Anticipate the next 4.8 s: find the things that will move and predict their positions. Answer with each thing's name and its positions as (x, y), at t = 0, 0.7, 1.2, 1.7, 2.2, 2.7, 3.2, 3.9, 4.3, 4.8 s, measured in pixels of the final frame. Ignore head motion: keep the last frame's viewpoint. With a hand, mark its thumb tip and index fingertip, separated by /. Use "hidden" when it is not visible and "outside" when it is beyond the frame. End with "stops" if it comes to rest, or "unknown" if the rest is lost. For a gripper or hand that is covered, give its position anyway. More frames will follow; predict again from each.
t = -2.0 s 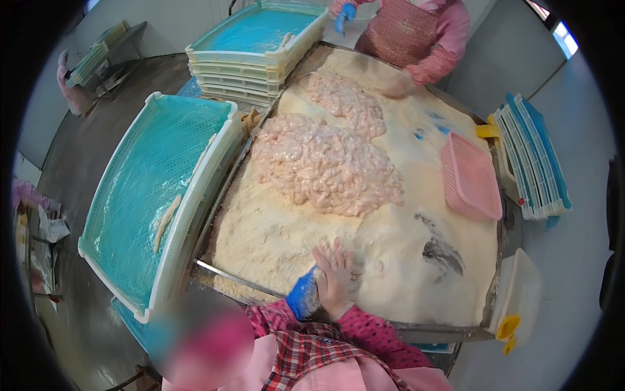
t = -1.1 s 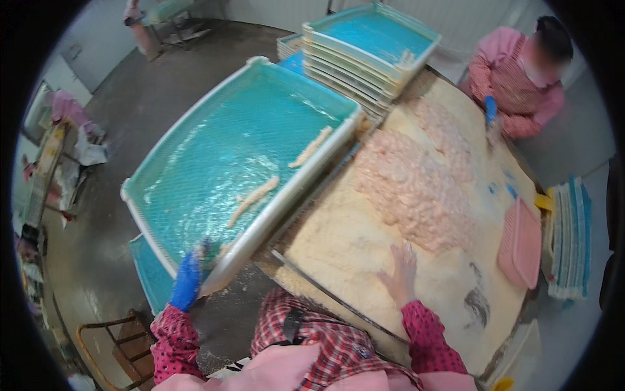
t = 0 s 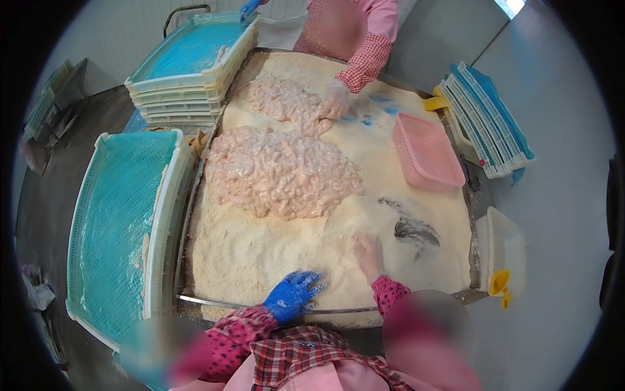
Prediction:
floured meat strip: hidden (296, 254) (258, 264) (278, 260) (291, 257) (295, 259) (112, 321) (141, 284) stops
left hand: (310, 298)/(318, 279) (272, 259)/(272, 248) (245, 250)/(256, 243) (267, 252)/(277, 236) (297, 268)/(289, 235) (291, 267)/(284, 230) (100, 314)/(109, 295) (238, 273)/(228, 252) (307, 272)/(315, 259) (292, 265)/(295, 252)
right hand: (343, 252)/(340, 246) (327, 262)/(319, 253) (317, 268)/(312, 258) (282, 276)/(277, 253) unknown

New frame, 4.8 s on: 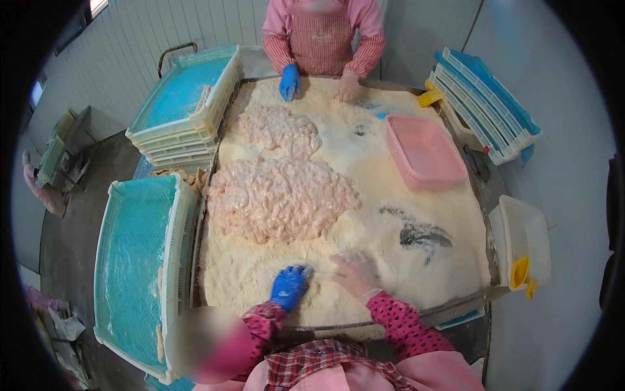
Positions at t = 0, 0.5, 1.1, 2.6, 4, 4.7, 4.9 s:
floured meat strip: (320, 269) (290, 277) (137, 268) (158, 276) stops
floured meat strip: hidden hidden hidden (332, 230) (327, 266) (316, 277) (287, 291)
left hand: (303, 283)/(305, 270) (290, 277)/(297, 266) (134, 275)/(135, 269) (296, 277)/(301, 264) (312, 289)/(311, 264) (297, 266)/(312, 257) (273, 280)/(291, 271)
right hand: (335, 276)/(334, 257) (280, 283)/(277, 254) (317, 198)/(317, 192) (336, 231)/(342, 227) (341, 279)/(338, 262) (327, 263)/(325, 248) (323, 263)/(326, 244)

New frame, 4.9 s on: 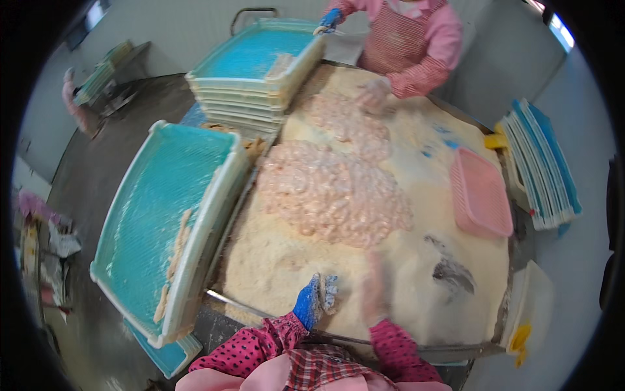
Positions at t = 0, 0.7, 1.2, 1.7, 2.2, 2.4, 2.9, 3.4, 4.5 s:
floured meat strip: (323, 291) (174, 288) (163, 292) stops
floured meat strip: hidden hidden hidden hidden (348, 279) (343, 285) (322, 286) (331, 277) (291, 270)
left hand: (312, 276)/(332, 272) (165, 272)/(173, 267) (286, 251)/(280, 235) (318, 276)/(321, 265) (299, 275)/(305, 260) (320, 284)/(323, 275) (319, 272)/(329, 262) (323, 266)/(333, 250) (277, 249)/(298, 239)
right hand: (366, 274)/(374, 257) (316, 260)/(315, 253) (345, 261)/(342, 250) (390, 293)/(393, 284) (389, 297)/(389, 287) (366, 293)/(366, 282) (387, 302)/(385, 295) (340, 308)/(342, 288) (309, 242)/(325, 216)

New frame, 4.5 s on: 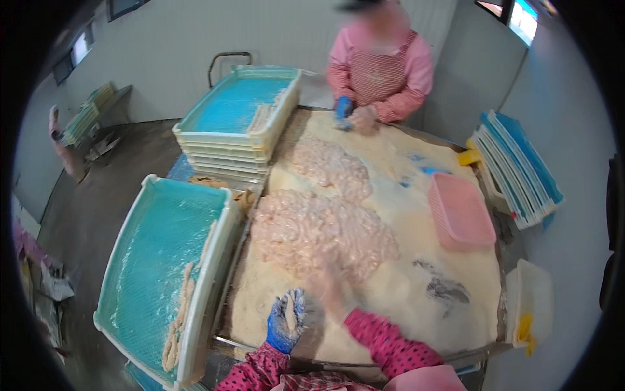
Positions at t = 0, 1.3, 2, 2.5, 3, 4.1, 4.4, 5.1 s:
floured meat strip: (290, 312) (210, 229) stops
floured meat strip: hidden (328, 305) (318, 311) (133, 253) (189, 265) (191, 270) stops
floured meat strip: hidden hidden hidden (367, 238) (339, 319) (339, 319) (351, 316) (309, 314)
left hand: (275, 295)/(293, 284) (307, 316)/(312, 303) (294, 303)/(308, 287) (144, 256)/(151, 250) (200, 278)/(198, 262) (315, 335)/(322, 308) (335, 324)/(340, 307) (296, 303)/(313, 291)
right hand: (303, 286)/(314, 260) (397, 317)/(406, 305) (313, 309)/(317, 284) (360, 241)/(362, 234) (355, 315)/(352, 300) (356, 333)/(366, 312) (377, 324)/(383, 309) (338, 294)/(347, 272)

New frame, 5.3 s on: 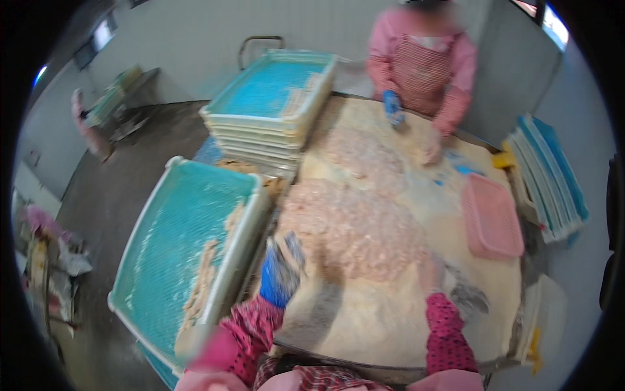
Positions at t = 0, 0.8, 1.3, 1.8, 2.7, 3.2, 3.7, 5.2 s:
floured meat strip: (287, 254) (228, 213) (228, 213) (228, 213) hidden hidden hidden hidden
floured meat strip: hidden (370, 326) (381, 307) (339, 313) (225, 212) (213, 217) stops
floured meat strip: hidden hidden hidden hidden (392, 286) (370, 313) (375, 320) hidden
left hand: (262, 243)/(285, 236) (353, 336)/(363, 304) (375, 313)/(378, 304) (335, 296)/(349, 296) (230, 227)/(225, 209) (343, 327)/(348, 310) (371, 318)/(375, 305) (318, 306)/(314, 290)
right hand: (418, 262)/(420, 254) (385, 329)/(392, 309) (397, 313)/(402, 299) (381, 278)/(388, 260) (393, 314)/(395, 302) (404, 326)/(412, 311) (376, 310)/(383, 290) (365, 315)/(366, 303)

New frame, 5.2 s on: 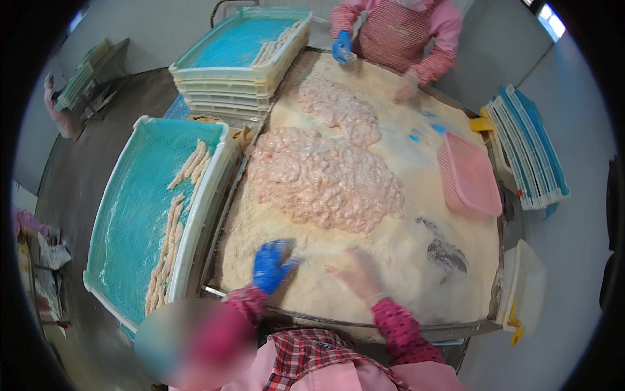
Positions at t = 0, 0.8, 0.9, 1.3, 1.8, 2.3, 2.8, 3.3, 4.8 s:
floured meat strip: (315, 258) (331, 259) (320, 256) (323, 272) (316, 272) (111, 270) (158, 292) (144, 280) hidden
left hand: (294, 259)/(290, 243) (320, 264)/(318, 254) (313, 253)/(316, 246) (311, 251)/(333, 244) (308, 259)/(312, 244) (109, 268)/(120, 257) (157, 287)/(157, 276) (175, 274)/(159, 254) (309, 250)/(316, 241)
right hand: (344, 270)/(345, 257) (355, 274)/(356, 264) (355, 270)/(354, 263) (336, 276)/(334, 258) (311, 262)/(318, 233) (312, 166)/(313, 158) (326, 165)/(329, 156) (344, 146)/(348, 143) (312, 259)/(316, 231)

